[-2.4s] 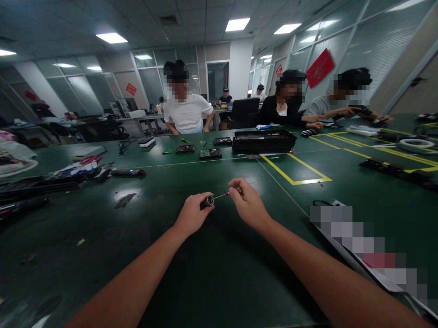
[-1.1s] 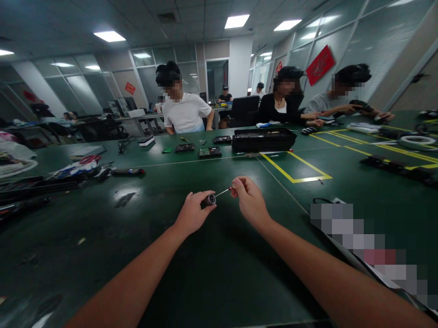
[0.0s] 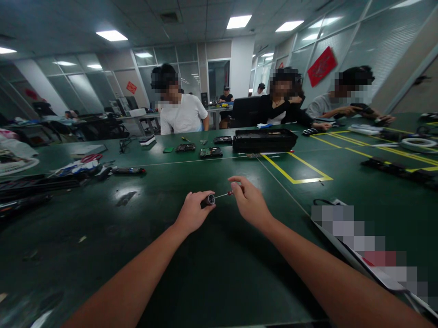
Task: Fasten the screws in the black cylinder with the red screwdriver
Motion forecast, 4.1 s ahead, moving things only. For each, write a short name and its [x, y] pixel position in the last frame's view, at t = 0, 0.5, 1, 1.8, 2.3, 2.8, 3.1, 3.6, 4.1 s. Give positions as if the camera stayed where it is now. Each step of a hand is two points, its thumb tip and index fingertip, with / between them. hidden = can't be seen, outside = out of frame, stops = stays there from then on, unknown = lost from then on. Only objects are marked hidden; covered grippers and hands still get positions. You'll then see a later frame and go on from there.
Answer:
red screwdriver: [230, 193] [229, 192] [234, 187] [229, 192] [231, 193] [238, 187] [233, 189] [235, 188] [237, 180]
right hand: [233, 184]/[227, 182] [232, 186]/[229, 182] [240, 176]/[237, 182] [232, 184]/[230, 188] [235, 182]/[230, 184] [243, 175]/[241, 182] [237, 179]/[235, 184] [239, 179]/[236, 184] [238, 178]/[236, 176]

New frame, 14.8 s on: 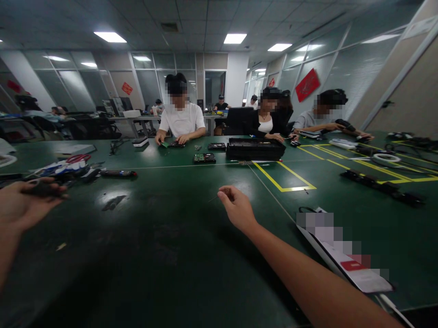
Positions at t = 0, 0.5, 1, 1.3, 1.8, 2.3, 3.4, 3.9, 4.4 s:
red screwdriver: [221, 190] [231, 194] [221, 198] stops
black cylinder: [42, 190] [194, 198] [200, 208] stops
left hand: [54, 183]/[68, 179] [198, 204]/[200, 196] [207, 213]/[208, 204] [207, 215]/[210, 205] [207, 215]/[209, 203] [205, 214]/[208, 203] stops
right hand: [220, 192]/[218, 192] [234, 184]/[233, 187] [225, 193]/[222, 193] [221, 194]/[222, 194] [223, 196]/[221, 194] [225, 194]/[219, 190] [225, 190]/[220, 188] [224, 190]/[220, 194] [224, 193]/[220, 189]

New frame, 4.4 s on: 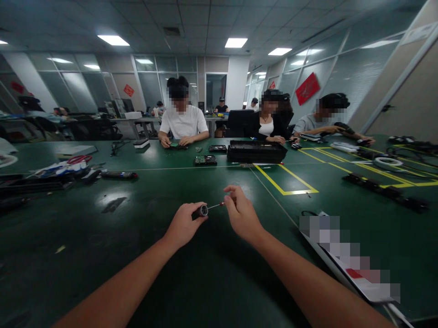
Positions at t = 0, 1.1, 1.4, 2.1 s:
red screwdriver: [222, 203] [230, 197] [228, 196] [230, 190]
black cylinder: [201, 211] [201, 211] [200, 210] [217, 231]
left hand: [205, 216]/[208, 206] [205, 215]/[209, 206] [205, 215]/[206, 206] [229, 238]/[225, 233]
right hand: [226, 196]/[222, 192] [235, 187]/[232, 194] [233, 188]/[230, 192] [234, 188]/[231, 186]

